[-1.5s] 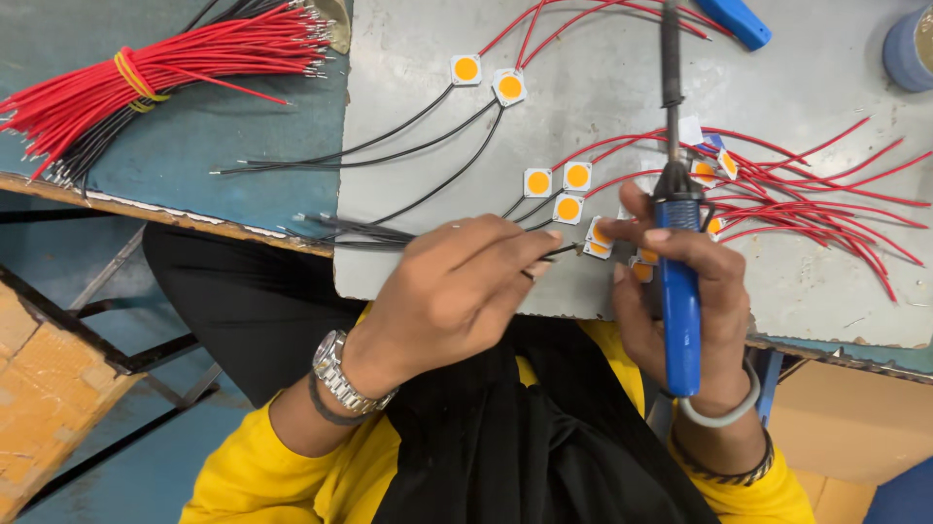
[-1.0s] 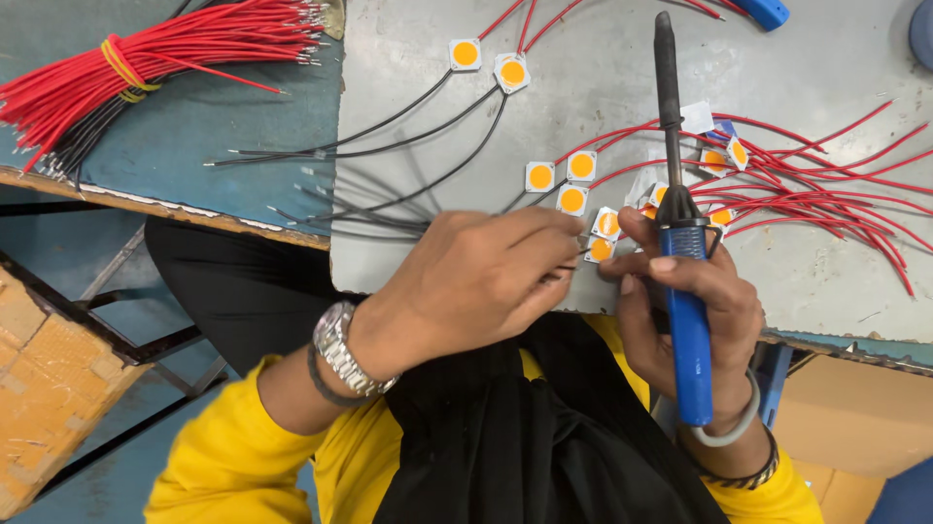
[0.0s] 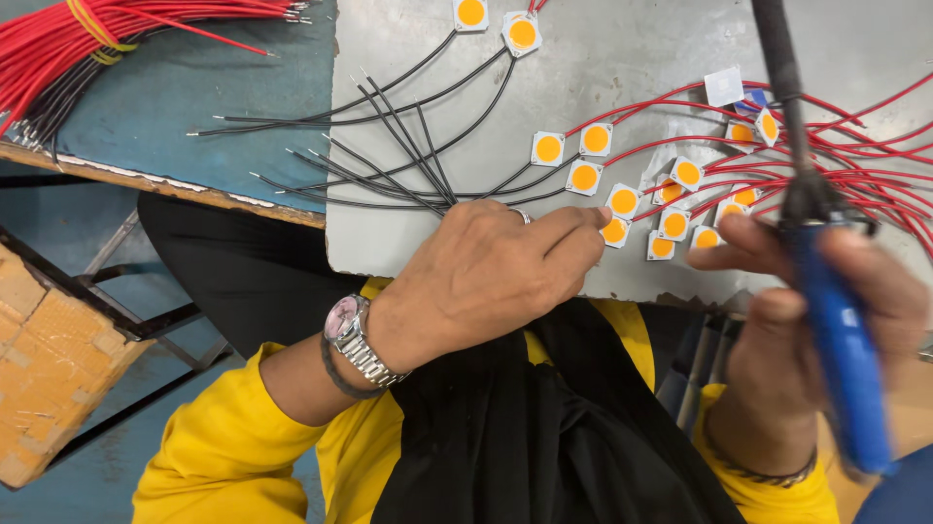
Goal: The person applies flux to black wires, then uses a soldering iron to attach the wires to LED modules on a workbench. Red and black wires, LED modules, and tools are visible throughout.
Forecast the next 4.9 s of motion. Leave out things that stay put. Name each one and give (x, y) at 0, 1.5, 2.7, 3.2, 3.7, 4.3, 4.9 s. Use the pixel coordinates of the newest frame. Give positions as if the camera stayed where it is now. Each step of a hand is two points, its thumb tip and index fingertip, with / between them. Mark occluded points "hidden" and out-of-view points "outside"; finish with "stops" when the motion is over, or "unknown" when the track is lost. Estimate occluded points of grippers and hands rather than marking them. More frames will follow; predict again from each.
blue-handled soldering iron: (816, 233) (835, 317) (926, 249) outside outside (855, 119) (740, 185)
small bunch of loose black wires: (430, 178) (435, 174) (439, 176) (367, 184) hidden hidden (392, 198)
square yellow LED module: (614, 231) (617, 228) (619, 241) (623, 216) (583, 137) (543, 58) (532, 86)
square yellow LED module: (624, 201) (624, 201) (624, 201) (624, 201) (624, 201) (624, 201) (614, 227)
left hand: (570, 245)/(569, 239) (581, 245)/(563, 245) (580, 276)/(573, 254) (559, 250)/(541, 252) (529, 111)/(504, 113) (513, 128)/(510, 103) (561, 249)/(568, 224)
right hand: (757, 279)/(822, 268) (907, 349)/(925, 351) outside/(923, 329) outside/(919, 242) (893, 165)/(846, 148) (727, 187)/(840, 152) (656, 251)/(718, 227)

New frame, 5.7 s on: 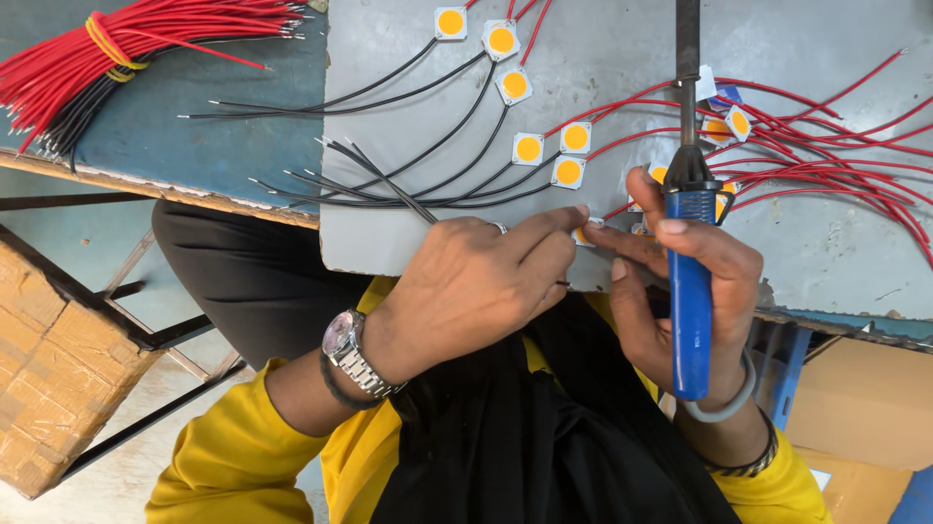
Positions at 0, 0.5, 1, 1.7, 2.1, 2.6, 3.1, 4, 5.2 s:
blue-handled soldering iron: (690, 196) hidden hidden outside outside outside outside outside (871, 264)
small bunch of loose black wires: (408, 199) (392, 201) (381, 206) (357, 204) hidden hidden hidden hidden (408, 193)
square yellow LED module: (588, 233) (572, 238) (561, 240) (518, 250) (451, 261) (447, 270) (459, 269) (486, 263) (593, 228)
left hand: (553, 282)/(542, 254) (534, 267)/(522, 263) (530, 267)/(512, 274) (480, 264)/(466, 276) (430, 275)/(416, 290) (421, 285)/(401, 304) (433, 286)/(420, 304) (460, 282)/(448, 286) (557, 285)/(550, 245)
right hand: (624, 264)/(679, 232) outside unknown

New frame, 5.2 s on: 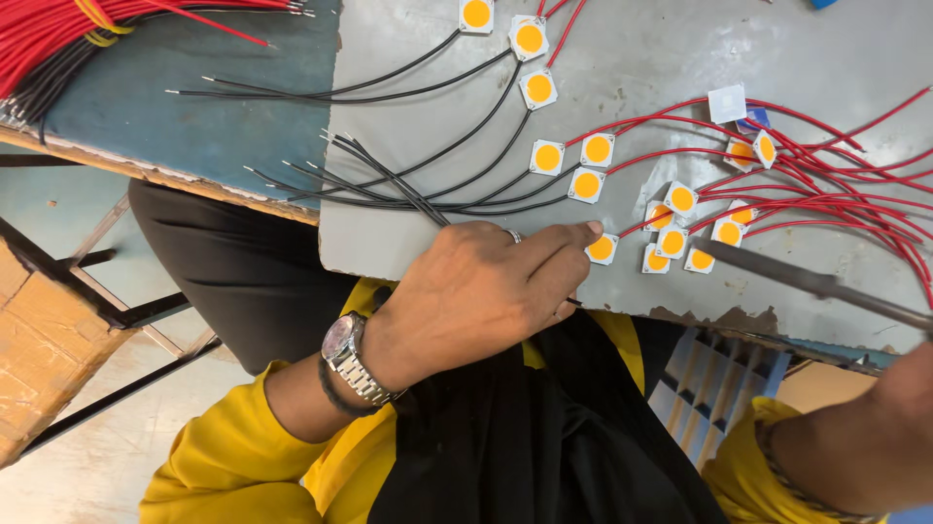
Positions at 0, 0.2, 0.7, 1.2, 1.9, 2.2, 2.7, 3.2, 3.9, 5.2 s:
blue-handled soldering iron: (860, 298) (868, 339) (802, 340) (818, 354) (851, 212) (789, 166) (707, 245) (708, 240) (879, 311) (833, 371)
small bunch of loose black wires: (415, 199) (415, 199) (417, 196) (415, 195) (339, 221) (344, 221) (373, 218) (399, 216) (417, 210) (418, 206)
square yellow LED module: (601, 249) (601, 248) (598, 247) (600, 246) (609, 193) (614, 204) (572, 158) (568, 178) stops
square yellow LED module: hidden hidden hidden hidden (656, 263) (656, 263) (602, 257) stops
left hand: (560, 304)/(558, 265) (563, 301)/(554, 268) (563, 281)/(557, 266) (562, 278)/(559, 265) (526, 213)/(533, 175) (526, 198)/(541, 173) (536, 212)/(542, 176) (563, 305)/(557, 286) (564, 312)/(558, 280) (566, 298)/(564, 275)
right hand: outside/(920, 353) outside/(900, 353) (868, 363)/(884, 360) (899, 397)/(891, 383) (801, 289)/(842, 242) (678, 218)/(758, 183) (615, 283)/(675, 270) (612, 272)/(688, 267) (833, 344)/(885, 348) (898, 405)/(898, 378)

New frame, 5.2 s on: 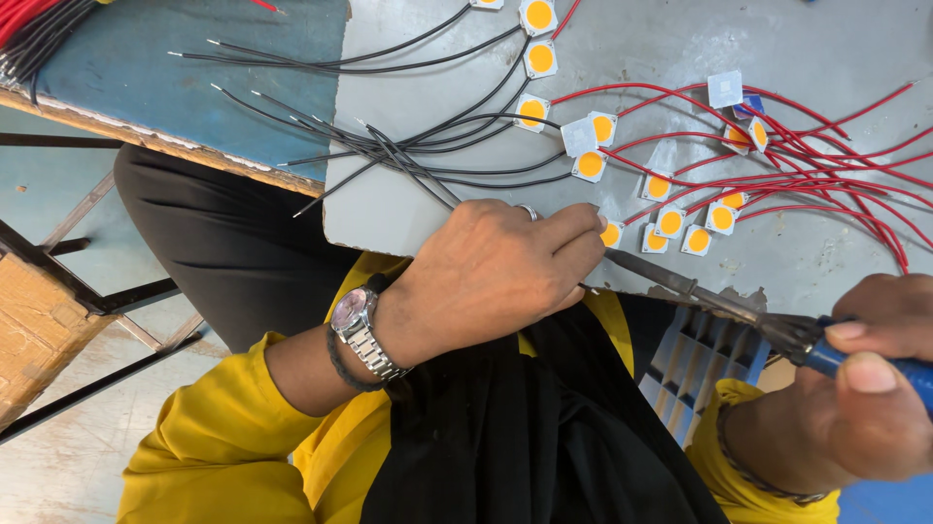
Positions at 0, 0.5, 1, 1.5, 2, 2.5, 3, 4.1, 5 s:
blue-handled soldering iron: (816, 344) (931, 277) (718, 205) (705, 197) (773, 206) (796, 239) (884, 295) (804, 351) (766, 350)
small bunch of loose black wires: (426, 180) (420, 173) (384, 163) (446, 177) (465, 180) stops
square yellow LED module: (609, 234) (607, 218) (605, 148) (600, 176) stops
square yellow LED module: (657, 186) (657, 186) (619, 220) (616, 225) (617, 231) stops
left hand: (568, 274)/(568, 249) (567, 246)/(558, 236) (547, 191)/(560, 162) (584, 265)/(571, 251) (578, 268)/(570, 254) (580, 273)/(575, 252) (585, 273)/(577, 253) (589, 275)/(576, 258) (586, 271)/(583, 253)
right hand: (876, 372)/(875, 348) (922, 336)/outside (673, 234)/(710, 212) (623, 238)/(687, 217) (676, 249)/(761, 234) (694, 285)/(785, 279) (884, 356)/(918, 325) (834, 360)/(825, 339) (792, 357)/(794, 338)

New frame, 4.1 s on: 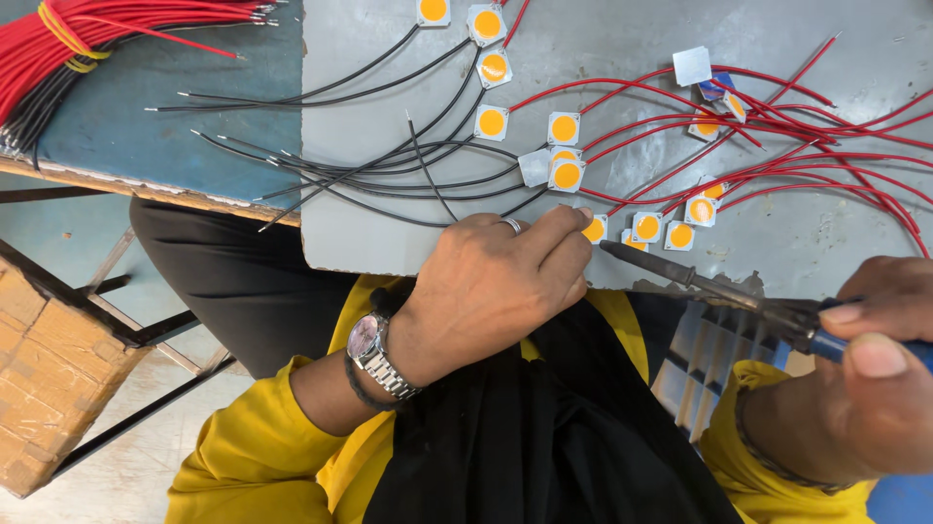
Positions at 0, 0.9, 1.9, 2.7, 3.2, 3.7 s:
blue-handled soldering iron: (809, 332) (762, 335) (772, 348) (842, 322) (855, 285) (868, 246)
square yellow LED module: (494, 67) (494, 67) (494, 67) (494, 67) (519, 82) (504, 80)
square yellow LED module: (535, 167) (535, 167) (535, 167) (535, 167) (537, 151) (522, 146)
square yellow LED module: (566, 175) (566, 175) (566, 175) (566, 175) (567, 160) (543, 126)
square yellow LED module: (593, 229) (595, 230) (596, 230) (588, 225) (552, 177) hidden
square yellow LED module: (433, 9) (433, 9) (433, 9) (433, 9) (482, 57) (475, 57)
square yellow LED module: (488, 23) (488, 23) (488, 23) (488, 23) (515, 41) (504, 40)
square yellow LED module: (564, 128) (564, 128) (564, 128) (564, 128) (570, 127) (544, 90)
left hand: (573, 273)/(556, 257) (569, 269)/(563, 252) (569, 262)/(563, 250) (557, 251)/(542, 247) (531, 204)/(440, 74) (431, 127)/(429, 111)
right hand: (840, 340)/(832, 318) (789, 341)/(791, 320) (785, 339)/(787, 320) (907, 355)/(879, 318) unknown

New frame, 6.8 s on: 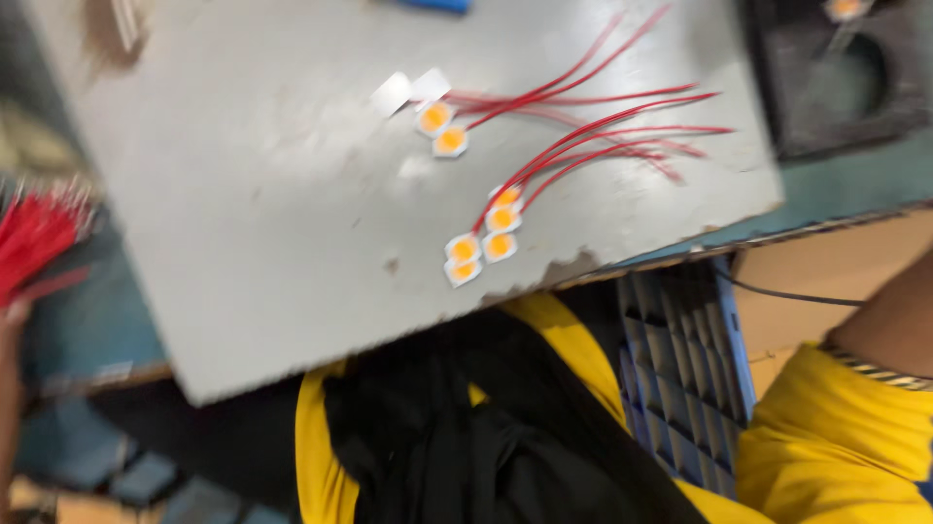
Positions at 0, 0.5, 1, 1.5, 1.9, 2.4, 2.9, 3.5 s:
banded bundle of red and black wires: (29, 247) (119, 518) (261, 410) (264, 384) (306, 357) (259, 393) (242, 392) (241, 396)
left hand: (23, 351)/(44, 364) (196, 470)/(190, 415) (330, 392)/(325, 347) (325, 369)/(322, 354) (345, 333)/(358, 293) (277, 361)/(332, 325) (333, 373)/(333, 334) (266, 365)/(316, 328)

